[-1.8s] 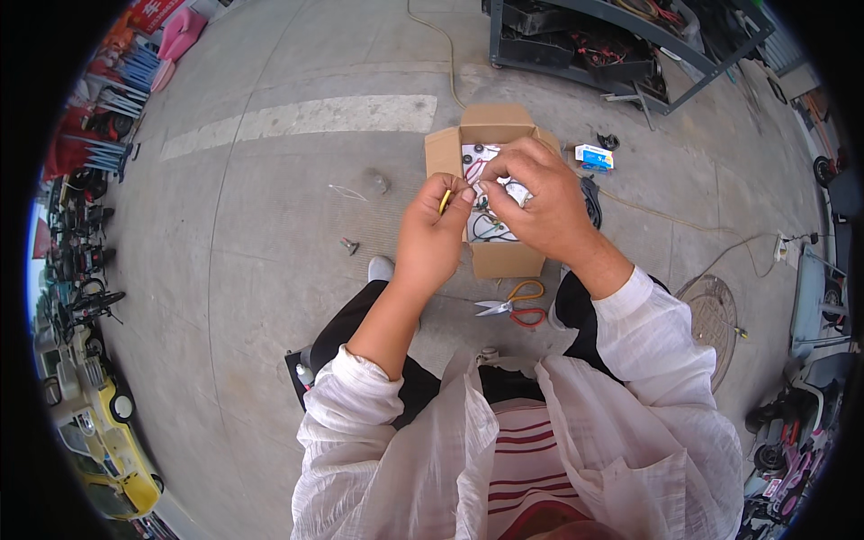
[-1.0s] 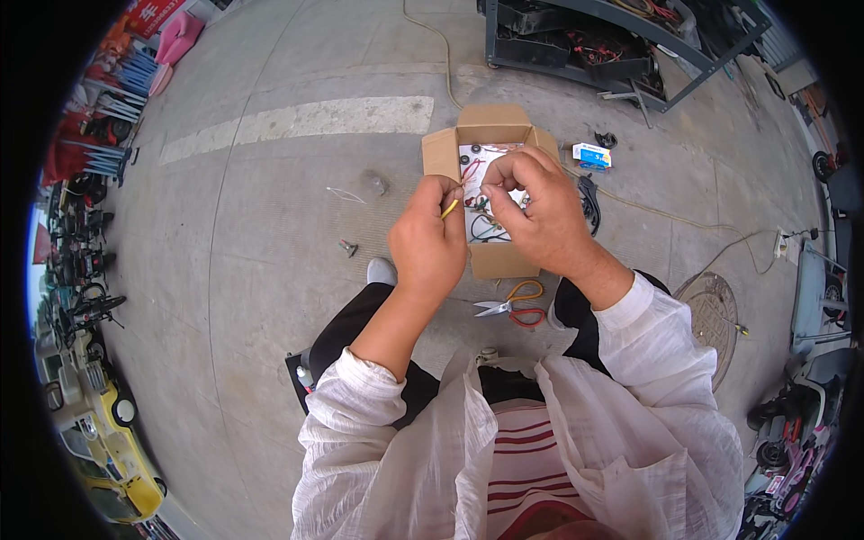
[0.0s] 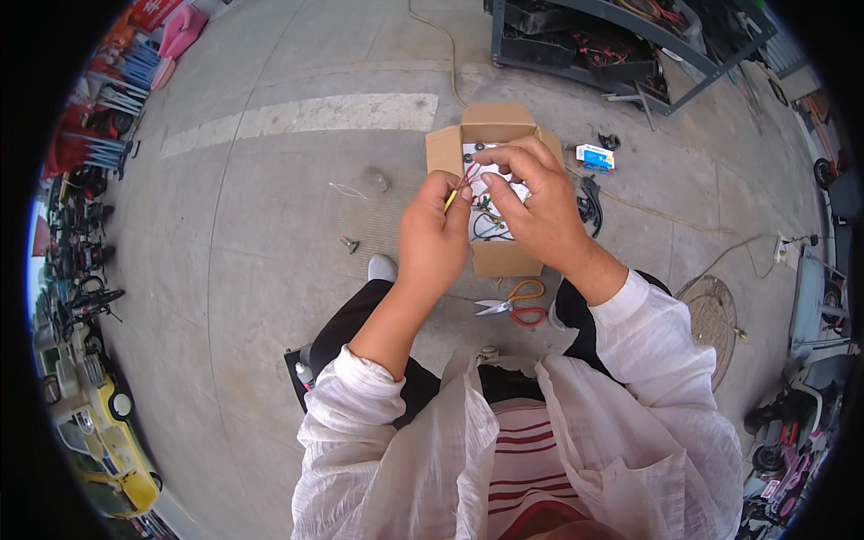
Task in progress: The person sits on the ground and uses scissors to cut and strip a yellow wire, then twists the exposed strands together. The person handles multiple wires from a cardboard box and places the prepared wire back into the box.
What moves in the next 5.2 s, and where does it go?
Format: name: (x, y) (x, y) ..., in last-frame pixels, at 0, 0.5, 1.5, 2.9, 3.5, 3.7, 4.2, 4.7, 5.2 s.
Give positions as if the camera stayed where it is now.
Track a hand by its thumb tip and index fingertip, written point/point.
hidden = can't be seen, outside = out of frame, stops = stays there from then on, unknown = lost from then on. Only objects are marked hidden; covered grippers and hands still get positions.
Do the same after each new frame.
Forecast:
short yellow wire: (450, 201) (450, 202) (425, 196) (470, 198) (421, 192) (444, 192) (445, 193) (466, 196) (474, 197)
left hand: (470, 191)/(465, 194) (456, 193)/(449, 189) (449, 179)/(452, 188) (482, 198)/(477, 197) (439, 180)/(445, 186) (464, 180)/(468, 188) (460, 187)/(458, 190) (472, 198)/(463, 195) (488, 204)/(475, 209)
right hand: (489, 181)/(483, 164) (487, 197)/(477, 174) (510, 180)/(510, 174) (493, 184)/(499, 177) (514, 175)/(517, 166) (487, 189)/(494, 180) (481, 189)/(481, 167) (480, 194)/(484, 181) (490, 182)/(494, 177)

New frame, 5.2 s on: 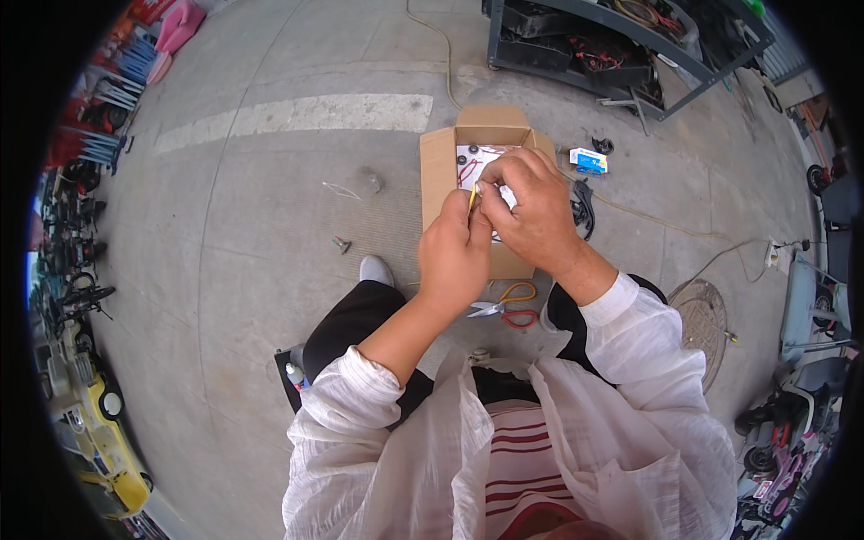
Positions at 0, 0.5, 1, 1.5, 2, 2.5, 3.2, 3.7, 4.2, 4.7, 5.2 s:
short yellow wire: (473, 200) (469, 205) (457, 213) (446, 196) (447, 194) (469, 201) (479, 198) (443, 191) (449, 176) (455, 183) (460, 185)
left hand: (486, 207)/(473, 212) (484, 209)/(477, 217) (473, 214)/(477, 224) (463, 189)/(469, 198) (466, 189)/(468, 197) (476, 206)/(467, 206) (486, 214)/(478, 216) (461, 195)/(460, 202) (469, 172)/(473, 179) (473, 179)/(473, 184) (474, 185)/(474, 188)
right hand: (489, 185)/(493, 180) (485, 189)/(484, 182) (595, 104)/(600, 101) (485, 191)/(487, 184) (486, 188)/(483, 170) (491, 187)/(494, 182) (489, 186)/(492, 183) (556, 126)/(557, 124) (495, 190)/(493, 181) (496, 180)/(498, 168) (512, 165)/(506, 143)

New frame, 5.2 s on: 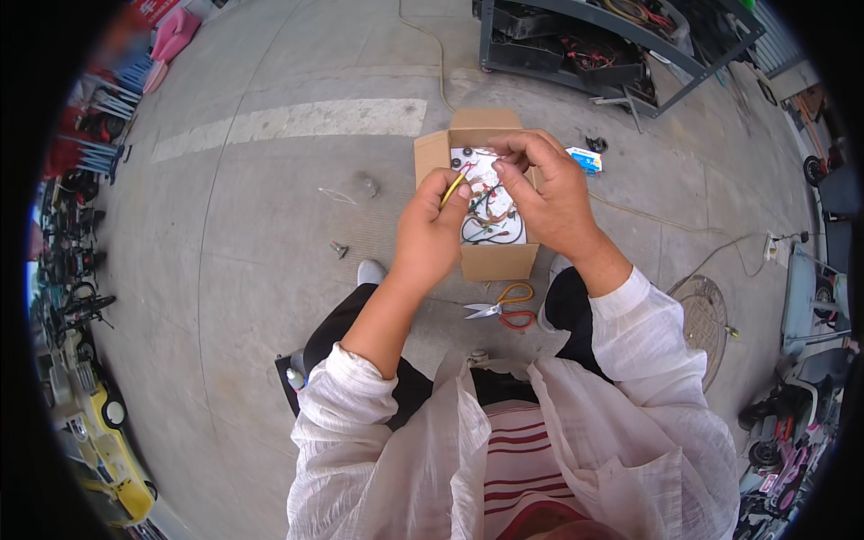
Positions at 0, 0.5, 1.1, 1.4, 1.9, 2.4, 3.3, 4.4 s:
short yellow wire: (452, 188) (451, 182) (434, 192) (429, 187) (435, 185) (427, 186) (453, 214) (380, 197)
left hand: (466, 187)/(466, 190) (456, 180)/(451, 177) (467, 186)/(469, 196) (452, 180)/(458, 187) (454, 174)/(463, 182) (446, 181)/(453, 185) (452, 206)/(442, 202) (408, 184)/(414, 196)
right hand: (502, 166)/(496, 144) (470, 194)/(467, 196) (467, 212)/(480, 223) (460, 207)/(464, 204) (465, 205)/(469, 195) (472, 207)/(479, 193) (482, 213)/(486, 201) (480, 193)/(483, 184)

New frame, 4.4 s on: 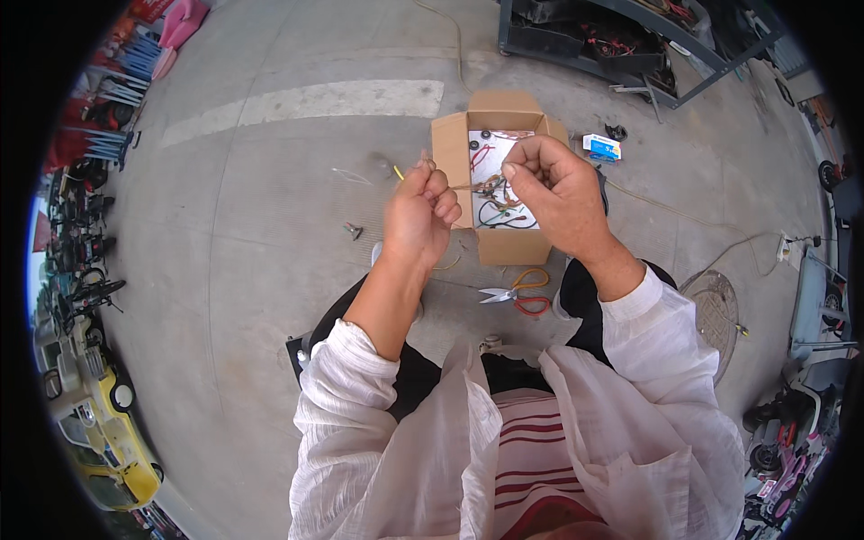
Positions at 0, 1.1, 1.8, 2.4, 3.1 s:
short yellow wire: (400, 174) (395, 163) (445, 177) (485, 189) (498, 241)
left hand: (429, 162)/(436, 175) (417, 139)/(427, 151) (466, 153)/(458, 152) (495, 189)/(495, 177) (511, 211)/(496, 192)
right hand: (507, 172)/(508, 164) (470, 189)/(474, 186) (512, 173)/(491, 141) (507, 179)/(510, 167) (502, 252)/(501, 231)

